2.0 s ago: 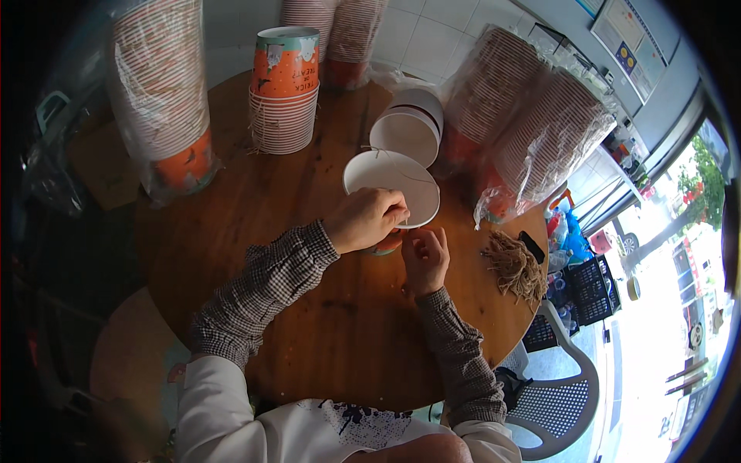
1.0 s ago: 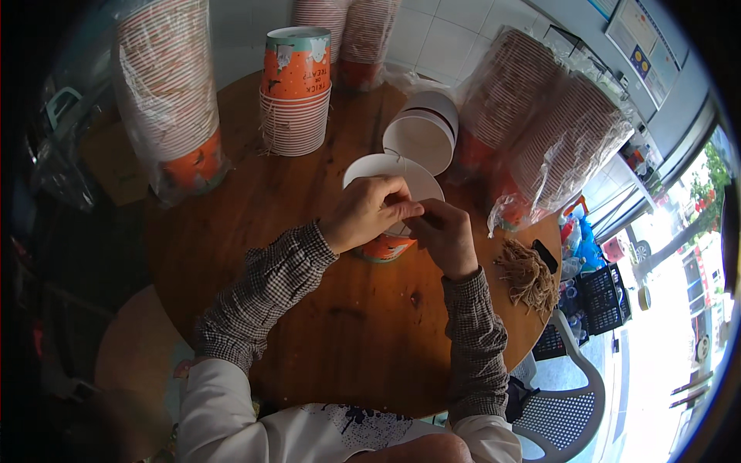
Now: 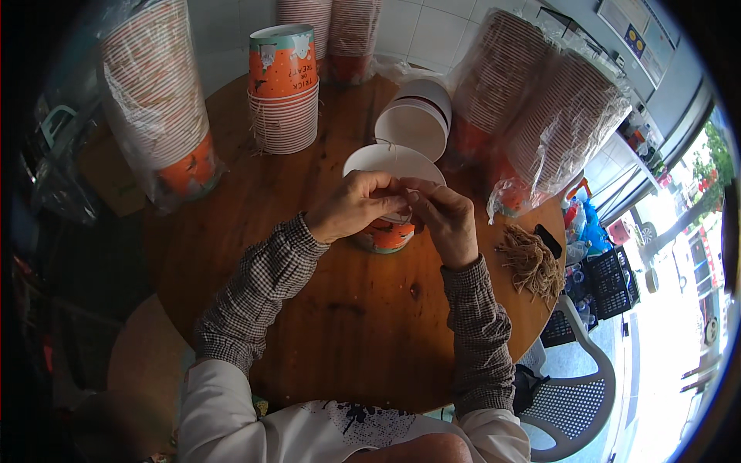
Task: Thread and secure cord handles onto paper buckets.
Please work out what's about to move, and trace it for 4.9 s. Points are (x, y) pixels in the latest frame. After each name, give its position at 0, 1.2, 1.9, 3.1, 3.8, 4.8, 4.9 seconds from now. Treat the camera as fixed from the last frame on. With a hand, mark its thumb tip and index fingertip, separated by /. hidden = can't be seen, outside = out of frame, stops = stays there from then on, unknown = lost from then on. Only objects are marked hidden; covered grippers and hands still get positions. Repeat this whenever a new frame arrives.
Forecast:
orange Halloween paper bucket: (393, 198) (398, 210) (395, 207) (400, 219) (402, 219) (418, 218) (417, 218)
twine cord handle: (398, 188) (419, 201) (411, 198) (408, 196) (410, 194) (402, 203) (401, 203)
left hand: (405, 199)/(412, 197) (412, 217)/(413, 216) (410, 207)/(413, 207) (404, 196)/(406, 197) (402, 192)/(403, 188) (400, 188)/(409, 192) (400, 190)/(409, 193)
right hand: (413, 196)/(406, 180) (434, 200)/(438, 190) (425, 206)/(425, 195) (415, 205)/(413, 196) (412, 202)/(414, 201) (416, 200)/(415, 189) (416, 201)/(415, 190)

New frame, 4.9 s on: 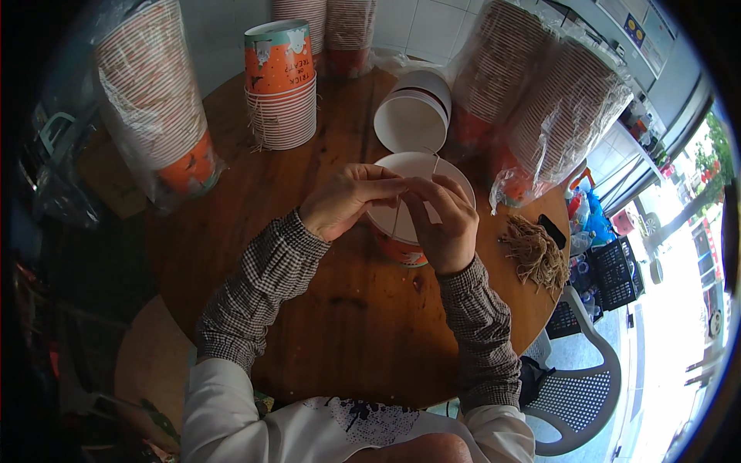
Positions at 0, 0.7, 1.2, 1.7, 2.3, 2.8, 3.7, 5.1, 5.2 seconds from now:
orange Halloween paper bucket: (417, 210) (407, 215) (408, 216) (409, 215) (418, 229) (436, 218) (427, 227) (408, 202) (390, 180)
twine cord handle: (401, 194) (407, 197) (417, 196) (423, 191) (439, 198) (492, 216) (496, 222) (458, 222) (426, 195)
left hand: (399, 182)/(408, 185) (409, 197)/(412, 190) (405, 205)/(405, 201) (419, 209)/(424, 197) (403, 225)/(401, 221) (407, 269)/(409, 252) (414, 265)/(414, 254) (389, 223)/(400, 216) (368, 182)/(375, 177)
right hand: (415, 192)/(414, 182) (419, 191)/(420, 186) (435, 180)/(436, 180) (435, 184)/(434, 180) (463, 196)/(464, 192) (510, 209)/(511, 203) (515, 218)/(515, 213) (424, 280)/(425, 243) (433, 274)/(436, 238)

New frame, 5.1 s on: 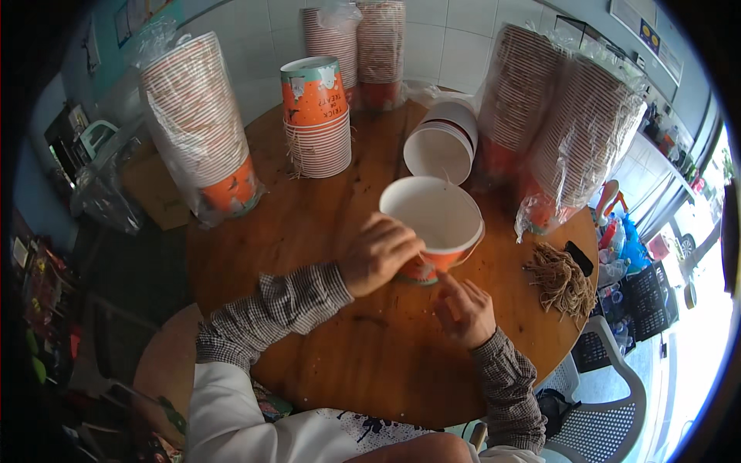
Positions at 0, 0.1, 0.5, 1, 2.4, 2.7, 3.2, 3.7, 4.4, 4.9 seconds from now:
orange Halloween paper bucket: (430, 228) (414, 207) (337, 39) (315, 90) stops
twine cord handle: (475, 247) (445, 221) hidden hidden hidden hidden hidden hidden hidden hidden
twine cord handle: hidden hidden hidden hidden hidden hidden (509, 273) (509, 267) (520, 250) (521, 253)
left hand: (410, 247)/(419, 240) (391, 209)/(397, 204) (293, 65)/(295, 66) (298, 122)/(297, 130) (390, 196)/(394, 196) (441, 238)/(445, 238) (486, 266)/(468, 271) (470, 257)/(469, 254) (408, 158)/(400, 155) (444, 138)/(465, 114)
right hand: (443, 302)/(443, 267) (451, 297)/(454, 262) (450, 295)/(452, 263) (451, 295)/(449, 266) (538, 281)/(539, 280) (542, 269)/(541, 268) (481, 269)/(483, 269) (478, 264)/(481, 262) (495, 248)/(493, 249) (498, 253)/(498, 254)

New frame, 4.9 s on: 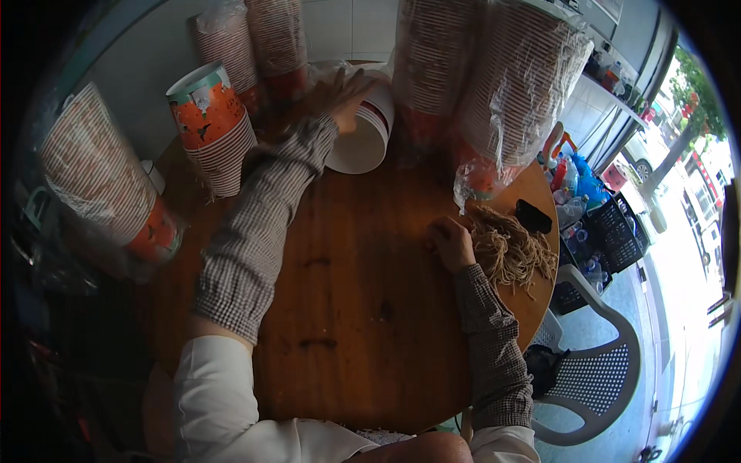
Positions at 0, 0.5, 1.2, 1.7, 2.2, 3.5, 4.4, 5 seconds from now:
short stack of nested paper buckets: (361, 122) (310, 137) (350, 189) (343, 198) (371, 207) (353, 177) (362, 175) (357, 161)
twine cord handle: (460, 225) (440, 221) hidden hidden hidden (441, 237) (423, 218) (426, 219)
left hand: (347, 119)/(366, 86) (278, 140)/(276, 126) (304, 224)/(297, 209) (285, 231)/(279, 220) (318, 243)/(307, 226) (307, 201)/(296, 201) (327, 214)/(315, 199) (320, 256)/(311, 237)
right hand: (433, 230)/(434, 230) (419, 228)/(419, 226) (424, 232)/(426, 226) (430, 229)/(431, 227) (439, 224)/(438, 222) (404, 220)/(399, 219) (421, 214)/(416, 214) (426, 218)/(420, 218)

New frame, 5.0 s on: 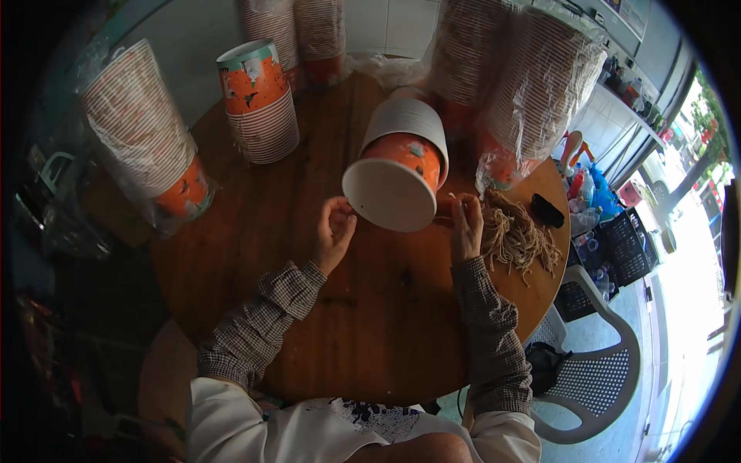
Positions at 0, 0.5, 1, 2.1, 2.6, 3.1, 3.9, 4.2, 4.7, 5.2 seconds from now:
orange Halloween paper bucket: (396, 183) (375, 183) (393, 189) (396, 206) (398, 207) (397, 210) (401, 214) (402, 217) (395, 216) (401, 200)
twine cord handle: (460, 199) (448, 233) (453, 205) (450, 240) (448, 240) (450, 240) (451, 254) (436, 259) (462, 251) (390, 279)
left hand: (360, 220)/(354, 202) (398, 248)/(394, 221) (407, 258)/(403, 224) (395, 256)/(397, 239) (399, 256)/(398, 233) (383, 255)/(395, 246) (391, 258)/(394, 257) (368, 243)/(374, 244) (397, 269)/(401, 266) (394, 243)/(398, 236)
right hand: (460, 197)/(455, 198) (411, 231)/(408, 231) (454, 208)/(452, 206) (411, 251)/(414, 247) (408, 256)/(413, 248) (405, 255)/(409, 246) (506, 221)/(510, 228) (495, 228)/(496, 224) (410, 274)/(406, 266) (413, 240)/(409, 232)

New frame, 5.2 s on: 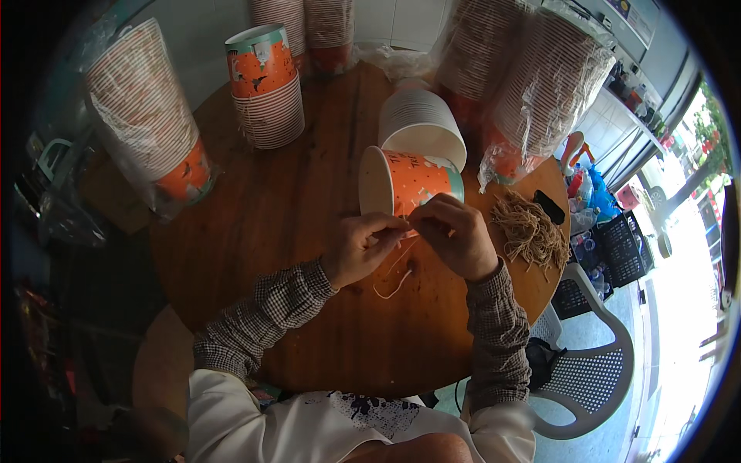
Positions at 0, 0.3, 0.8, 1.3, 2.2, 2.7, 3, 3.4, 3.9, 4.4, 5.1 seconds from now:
orange Halloween paper bucket: (409, 188) (411, 186) (412, 186) (412, 189) (412, 190) (413, 190) (414, 190) (415, 190) (411, 191) (404, 203) (405, 201)

